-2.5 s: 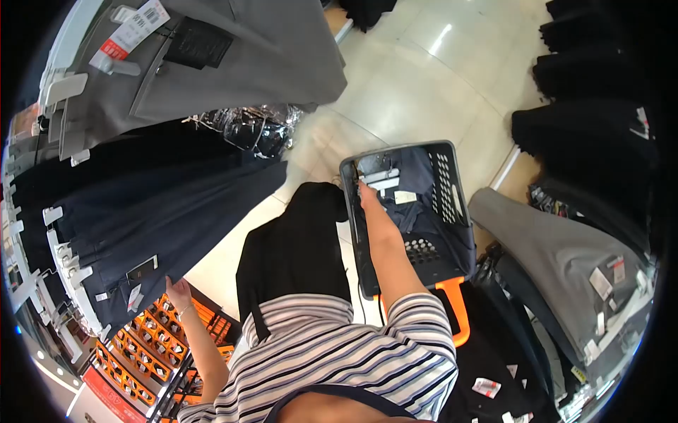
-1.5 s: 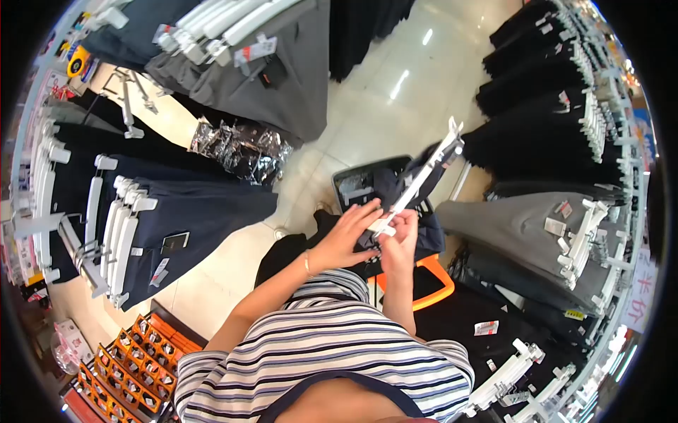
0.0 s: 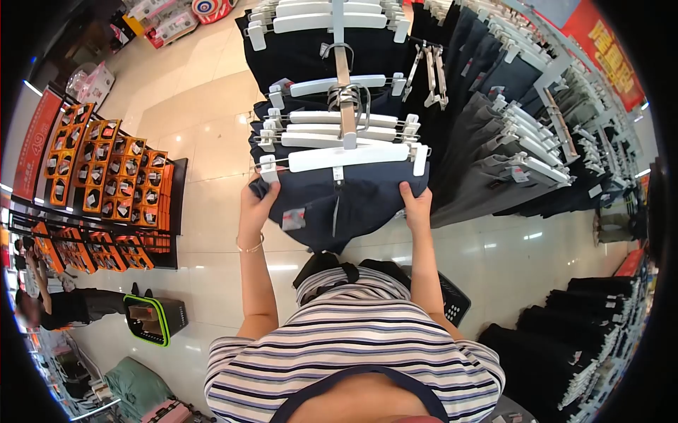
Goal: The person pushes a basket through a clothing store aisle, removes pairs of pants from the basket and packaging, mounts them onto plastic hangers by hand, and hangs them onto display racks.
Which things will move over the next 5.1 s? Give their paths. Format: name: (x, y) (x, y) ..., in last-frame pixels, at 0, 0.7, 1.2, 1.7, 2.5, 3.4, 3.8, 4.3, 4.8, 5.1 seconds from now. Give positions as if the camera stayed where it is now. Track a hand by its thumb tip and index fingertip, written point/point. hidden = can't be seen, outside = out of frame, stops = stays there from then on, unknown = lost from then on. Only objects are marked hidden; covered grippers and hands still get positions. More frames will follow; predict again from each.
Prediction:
navy pants on white clip hanger: (339, 196) (345, 182) (358, 185) (370, 206) (344, 158) stops
navy pants on white clip hanger: hidden hidden hidden (436, 310) (429, 304) (479, 314) (534, 297) (513, 275) (441, 246) (371, 230)
left hand: (278, 183)/(278, 174) (282, 168)/(282, 165) (281, 176)/(284, 176) (307, 211)/(305, 213) (353, 223)/(351, 220) (430, 319)/(442, 301) (489, 287)/(492, 273) (484, 202)/(478, 188) (373, 181)/(363, 170) (292, 188)/(286, 183)
right hand: (403, 182)/(402, 178) (392, 183)/(393, 180) (380, 215)/(383, 215) (404, 271)/(401, 269) (433, 284)/(432, 284) (487, 332)/(485, 325) (551, 334)/(559, 303) (568, 310)/(583, 304) (514, 265)/(521, 255) (445, 222)/(451, 219)

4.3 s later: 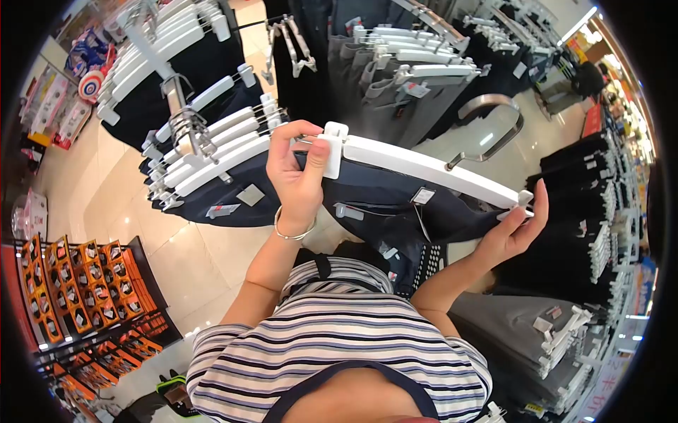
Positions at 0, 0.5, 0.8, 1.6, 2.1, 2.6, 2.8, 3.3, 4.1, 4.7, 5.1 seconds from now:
navy pants on white clip hanger: (408, 201) (316, 209) (261, 225) (252, 211) (240, 215) (244, 214) (250, 213) (248, 206) (239, 206) stops
navy pants on white clip hanger: (401, 255) (401, 255) (401, 255) (401, 255) (401, 255) (401, 255) (401, 255) (401, 255) (401, 255) (408, 256) (450, 255)
left hand: (325, 142)/(315, 131) (214, 187)/(205, 182) (179, 226)/(175, 223) (181, 220)/(166, 216) (220, 235)/(212, 230) (223, 229)/(214, 222) (240, 225)/(230, 218) (248, 223)/(241, 219) (260, 211)/(266, 215) (303, 215)/(299, 219) (373, 236)/(369, 242)
right hand: (525, 203)/(543, 186) (428, 184)/(434, 169) (329, 179)/(336, 172) (285, 173)/(289, 163) (234, 250)/(238, 250) (256, 242)/(259, 228) (300, 216)/(306, 208) (294, 215)/(298, 212) (422, 269)/(416, 269) (421, 253)/(419, 256) (460, 269)/(459, 261)

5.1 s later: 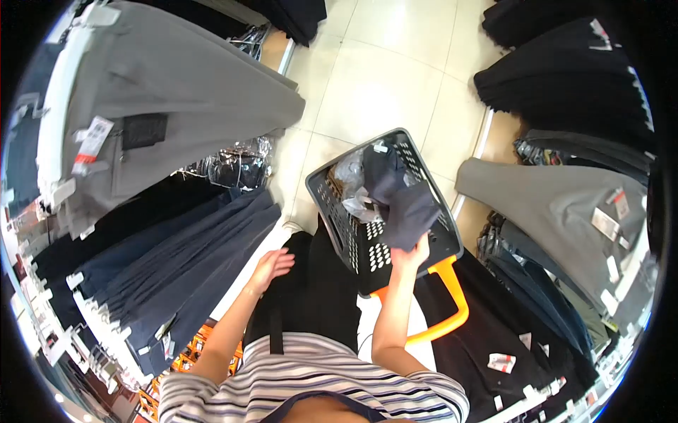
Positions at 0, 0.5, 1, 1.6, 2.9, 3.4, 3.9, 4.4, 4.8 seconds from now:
navy pants on white clip hanger: (403, 201) (289, 311) (368, 338) (229, 375) (168, 356) (159, 329) (143, 372) (169, 398) (176, 390)
left hand: (278, 251)/(286, 251) (354, 269)/(358, 274) outside outside (118, 360)/(112, 354) (121, 394)/(116, 390) outside/(179, 422) (131, 392)/(116, 402) (99, 382)/(83, 366)
right hand: (421, 230)/(416, 215) (276, 393)/(275, 393) (435, 334)/(429, 329) (237, 367)/(239, 360) (284, 405)/(278, 378) (244, 298)/(280, 264) (159, 419)/(134, 378) outside/(156, 400) outside/(176, 399)

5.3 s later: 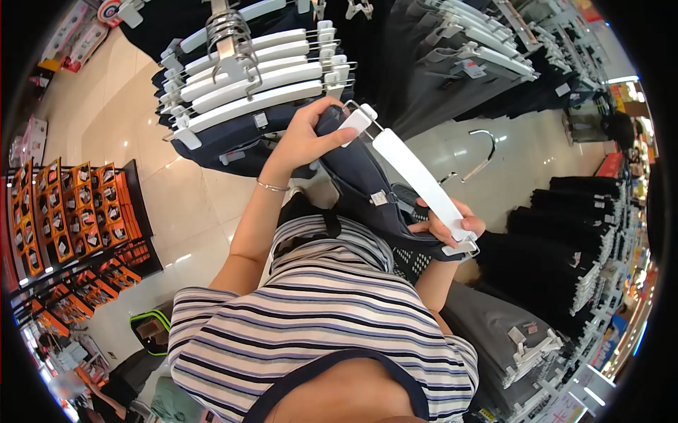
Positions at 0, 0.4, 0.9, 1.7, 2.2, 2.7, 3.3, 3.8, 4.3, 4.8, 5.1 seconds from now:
navy pants on white clip hanger: (254, 88) (254, 88) (254, 88) (254, 88) (254, 88) (254, 88) (254, 88) (248, 109) (254, 101) (252, 115) (255, 108)
navy pants on white clip hanger: (254, 132) (254, 132) (254, 132) (254, 132) (254, 132) (251, 111) (259, 129) (263, 124) (262, 114) (267, 129) (264, 121)
navy pants on white clip hanger: (381, 190) (360, 187) (303, 186) (265, 126) (278, 154) (274, 155) (278, 164) (279, 158) (278, 149) (290, 162) (284, 153)
left hand: (357, 133)/(349, 120) (309, 148)/(298, 139) (222, 181)/(208, 170) (170, 128)/(168, 133) (204, 186)/(191, 184) (210, 174)/(185, 161) (158, 194)/(168, 150) (159, 181)/(183, 156) (159, 156)/(165, 132) (171, 184)/(187, 158) (156, 165)/(166, 139)
right hand: (469, 222)/(423, 197) (448, 196)/(410, 192) (370, 179)/(357, 161) (298, 81)/(282, 70) (292, 98)/(289, 89) (275, 93)/(271, 82) (276, 76)/(272, 76) (273, 79)/(274, 79) (274, 67)/(271, 62) (270, 55)/(261, 41) (276, 67)/(269, 52)

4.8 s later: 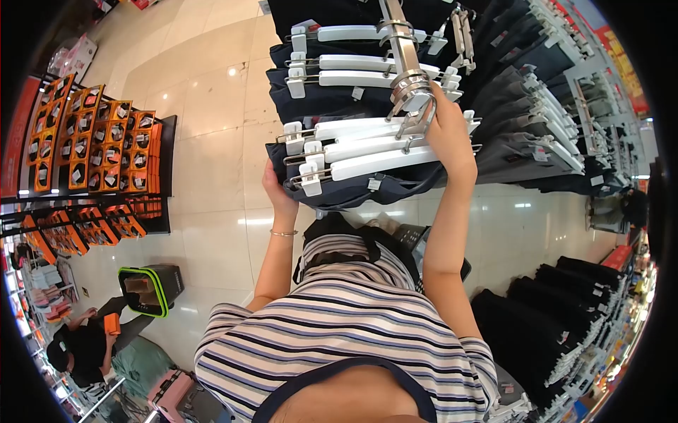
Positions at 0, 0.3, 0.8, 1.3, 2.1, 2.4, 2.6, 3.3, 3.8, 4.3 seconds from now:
navy pants on white clip hanger: (360, 132) (363, 126) (364, 132) (365, 128) (357, 112) (355, 80) (353, 52) hidden hidden hidden
navy pants on white clip hanger: (362, 148) (360, 139) (364, 146) (364, 143) (356, 130) (353, 97) (349, 65) hidden hidden hidden
navy pants on white clip hanger: (369, 185) (364, 175) (368, 181) (368, 176) (359, 163) (357, 134) (350, 114) (359, 137) (381, 139) (381, 139)
gray shopping basket with orange handle: (422, 254) (422, 254) (422, 254) (422, 254) (422, 254) (422, 254) (422, 254) (422, 254) (422, 254) (491, 312)
left hand: (262, 169)/(283, 148) (251, 143)/(264, 118) (262, 152)/(292, 140) (265, 155)/(287, 138) (318, 159)/(265, 126) (316, 120)/(264, 97) (314, 87)/(266, 67) (288, 132)/(306, 120) (337, 144)/(331, 145) (389, 179)/(385, 179)
right hand: (429, 99)/(421, 79) (421, 108)/(421, 91) (428, 107)/(419, 74) (414, 97)/(412, 66) (408, 128)/(418, 112) (408, 96)/(414, 87) (404, 69)/(407, 49) (403, 133)/(423, 104) (437, 289)/(442, 289) (425, 361)/(431, 366)

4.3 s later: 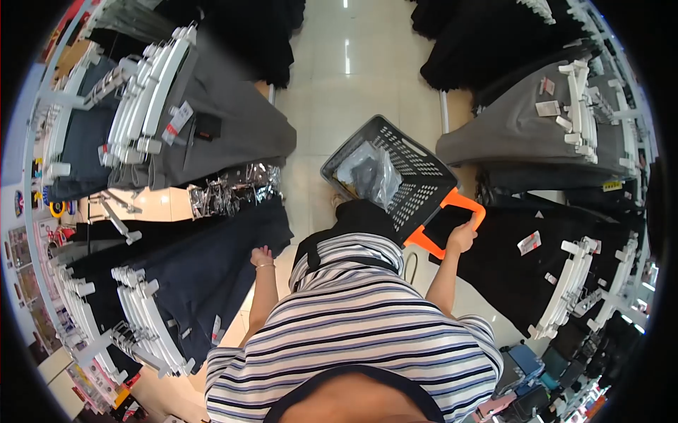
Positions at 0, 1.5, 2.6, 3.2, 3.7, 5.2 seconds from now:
gray shopping basket with orange handle: (390, 180) (388, 30) (380, 53) (382, 45) stops
pants in clear plastic bag: (369, 174) (369, 174) (367, 88) (407, 38) (412, 34) (417, 36)
left hand: (254, 248)/(258, 246) (378, 64)/(369, 70) (373, 70)/(369, 73) (426, 12)/(423, 17) outside outside
right hand: (466, 224)/(476, 215) (403, 47)/(409, 49) (388, 54)/(395, 65) (424, 16)/(420, 23) (440, 8)/(444, 10) outside

